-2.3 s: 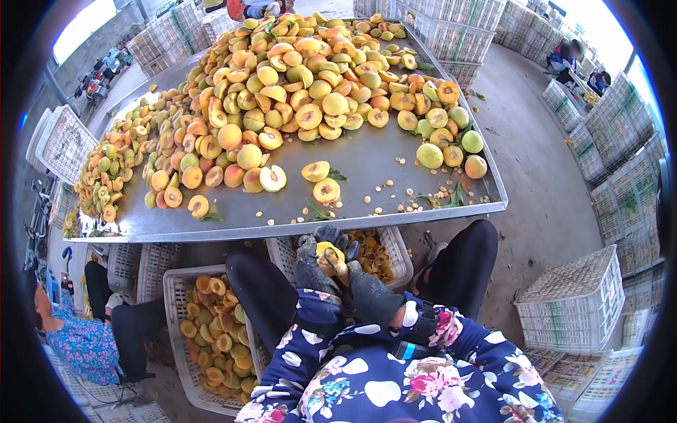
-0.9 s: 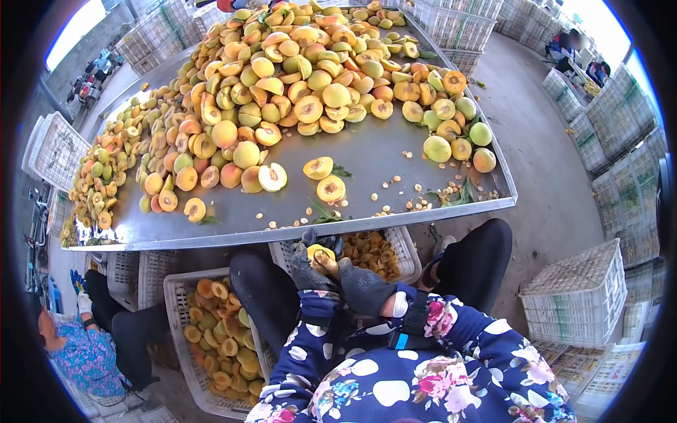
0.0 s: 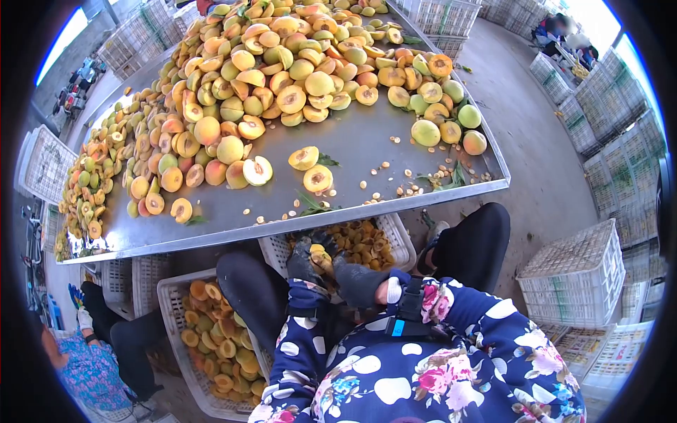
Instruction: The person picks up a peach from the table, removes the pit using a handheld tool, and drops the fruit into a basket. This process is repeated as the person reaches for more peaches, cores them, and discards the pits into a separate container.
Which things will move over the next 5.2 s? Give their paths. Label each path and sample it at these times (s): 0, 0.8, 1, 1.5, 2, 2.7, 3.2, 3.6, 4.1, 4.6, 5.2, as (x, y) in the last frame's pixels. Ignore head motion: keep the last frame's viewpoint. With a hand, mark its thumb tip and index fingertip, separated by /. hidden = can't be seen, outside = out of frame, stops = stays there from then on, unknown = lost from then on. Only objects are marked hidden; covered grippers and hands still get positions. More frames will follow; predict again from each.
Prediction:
wooden-handled pitting tool: (327, 265) (323, 262) (322, 262) (334, 267) (335, 270) (341, 276) (345, 276) (338, 266) (339, 267) (358, 251) hidden
yellow peach half: (319, 256) (315, 254) (314, 255) (324, 260) (326, 262) (332, 266) (337, 267) (332, 256) (336, 256) (321, 263) hidden
left hand: (314, 249)/(318, 250) (302, 243)/(310, 253) (303, 245)/(311, 253) (313, 248)/(320, 251) (317, 250)/(324, 250) (333, 250)/(344, 251) (332, 254)/(335, 245) (320, 243)/(329, 233) (321, 236)/(340, 232) (303, 246)/(323, 237) (192, 294)/(187, 287)
right hand: (338, 284)/(334, 272) (338, 279)/(337, 264) (333, 284)/(331, 273) (345, 286)/(341, 281) (342, 287)/(342, 283) (343, 291)/(343, 297) (349, 293)/(349, 292) (349, 298)/(347, 295) (347, 290)/(343, 291) (358, 271)/(361, 265) (385, 285)/(386, 278)

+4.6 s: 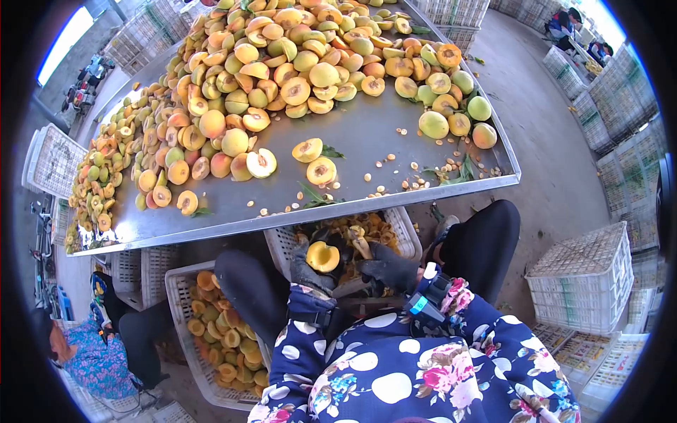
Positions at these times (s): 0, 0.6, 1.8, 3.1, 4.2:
wooden-handled pitting tool: (361, 245) hidden (389, 210) (353, 255) (353, 270)
pale-fleshed peach half: (261, 163) (261, 163) (368, 225) (340, 249) (338, 260)
left hand: (304, 239)/(325, 230) (196, 285)/(191, 277) (365, 233)/(361, 213) (329, 234)/(340, 216) (337, 244)/(343, 229)
right hand: (360, 265)/(363, 259) (389, 280)/(390, 273) (381, 238)/(375, 220) (366, 278)/(361, 257) (360, 294)/(360, 284)

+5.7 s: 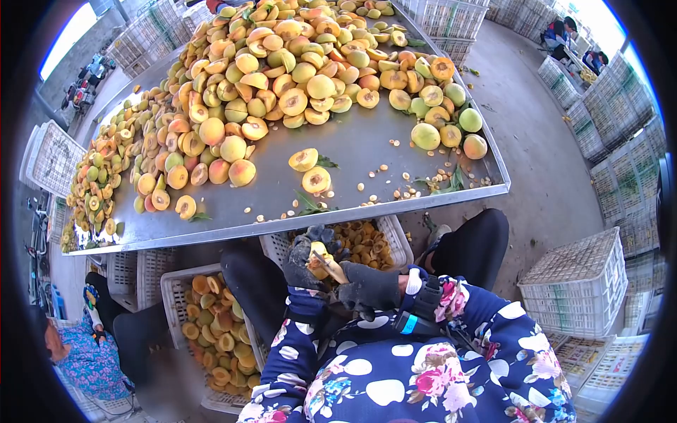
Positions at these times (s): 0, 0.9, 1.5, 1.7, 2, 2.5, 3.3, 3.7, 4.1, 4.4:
wooden-handled pitting tool: (332, 268) (325, 270) (323, 271) (320, 268) (324, 271) (319, 269) hidden hidden (371, 256) (387, 211)
yellow peach half: (304, 160) (304, 160) (304, 160) (304, 160) (304, 160) (304, 160) (304, 160) (304, 160) (323, 158) (346, 207)
left hand: (324, 252)/(321, 239) (325, 256)/(320, 243) (321, 251)/(322, 247) (318, 247)/(320, 247) (308, 240)/(314, 245) (309, 242)/(313, 239) (198, 296)/(197, 293) (276, 158)/(275, 159) (322, 155)/(320, 147) (342, 205)/(337, 192)
right hand: (339, 296)/(334, 285) (333, 289)/(332, 281) (327, 290)/(325, 293) (329, 285)/(324, 290) (329, 285)/(326, 291) (322, 292)/(320, 291) (384, 286)/(386, 275) (380, 284)/(384, 274) (380, 273)/(380, 267) (382, 236)/(374, 227)

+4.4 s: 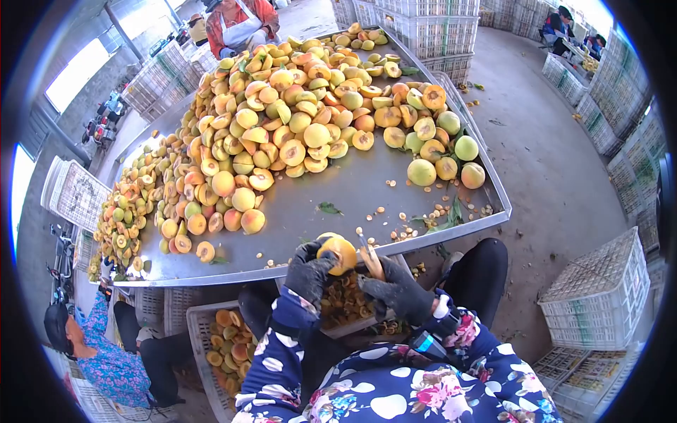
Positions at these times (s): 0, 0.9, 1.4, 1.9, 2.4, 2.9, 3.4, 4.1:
wooden-handled pitting tool: (370, 259) (347, 291) (344, 290) (336, 301) (334, 306) (322, 304) (337, 300) (381, 302)
yellow peach half: (337, 255) (328, 282) (327, 283) (325, 292) (328, 295) (319, 286) (300, 301) hidden
left hand: (333, 254)/(330, 241) (316, 264)/(334, 252) (316, 269)/(329, 256) (330, 282)/(337, 274) (335, 290)/(340, 282) (308, 281)/(317, 269) (286, 287)/(299, 276) (293, 247)/(289, 234)
right hand: (364, 284)/(361, 273) (359, 315)/(357, 295) (350, 312)/(351, 294) (349, 322)/(348, 304) (337, 321)/(343, 319) (327, 326)/(325, 326) (337, 319)/(336, 316) (384, 313)/(388, 304)

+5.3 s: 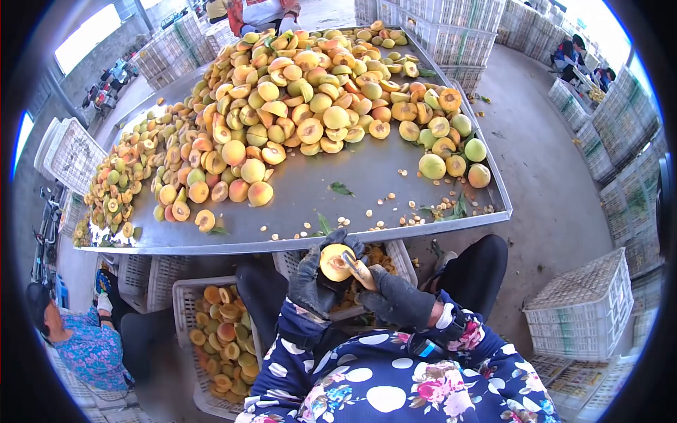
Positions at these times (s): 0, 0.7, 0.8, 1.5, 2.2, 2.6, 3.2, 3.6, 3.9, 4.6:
wooden-handled pitting tool: (360, 272) (342, 281) (342, 280) (342, 293) (341, 296) (335, 291) (336, 292) (347, 279) (357, 276) (375, 272)
yellow peach half: (336, 262) (317, 274) (321, 275) (329, 286) (332, 284) (325, 274) (329, 275) (304, 284) hidden hidden
left hand: (312, 246)/(339, 235) (292, 253)/(324, 243) (298, 254)/(328, 247) (346, 284)/(348, 269) (315, 259)/(336, 262) (313, 264)/(330, 254) (312, 264)/(330, 252) (291, 265)/(302, 259) (217, 305)/(216, 300) (256, 183)/(268, 180)
right hand: (363, 301)/(365, 284) (353, 300)/(353, 283) (353, 299)/(353, 283) (360, 306)/(358, 294) (351, 315)/(349, 304) (340, 310)/(335, 313) (343, 309)/(336, 314) (349, 303)/(345, 302) (380, 299)/(380, 288) (377, 283)/(379, 281)

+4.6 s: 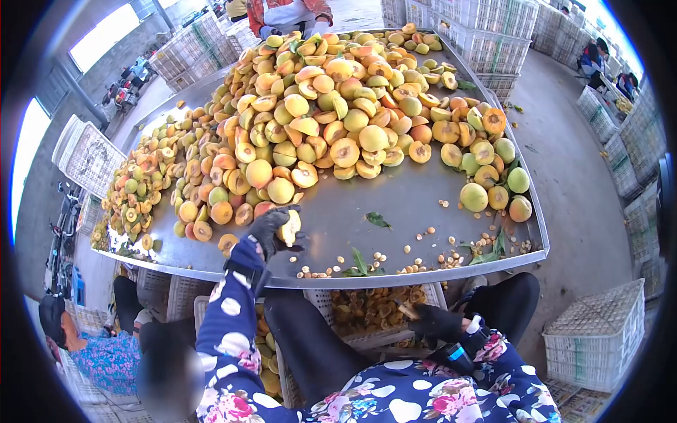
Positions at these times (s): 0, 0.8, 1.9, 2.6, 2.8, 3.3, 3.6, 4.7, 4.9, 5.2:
wooden-handled pitting tool: (408, 312) (381, 316) (366, 315) (366, 325) (365, 326) (370, 328) (379, 334) stops
red-blushed peach half: (289, 227) (359, 315) (353, 307) (354, 306) (353, 304) (358, 311) (360, 307) (360, 323) (359, 323) (363, 327)
left hand: (285, 217)/(298, 210) (343, 301)/(367, 281) (341, 283)/(360, 277) (340, 290)/(352, 279) (342, 294)/(348, 277) (346, 296)/(361, 284) (356, 296)/(363, 290) (342, 307)/(362, 291) (348, 308)/(365, 294) (363, 313)/(374, 298)
right hand: (410, 325)/(412, 319) (387, 344)/(389, 325) (382, 339)/(372, 324) (366, 346)/(365, 344) (366, 343)/(363, 343) (372, 345)/(366, 345) (381, 351)/(373, 347) (387, 347)/(385, 329) (385, 349)/(380, 331) (395, 349)/(389, 332)

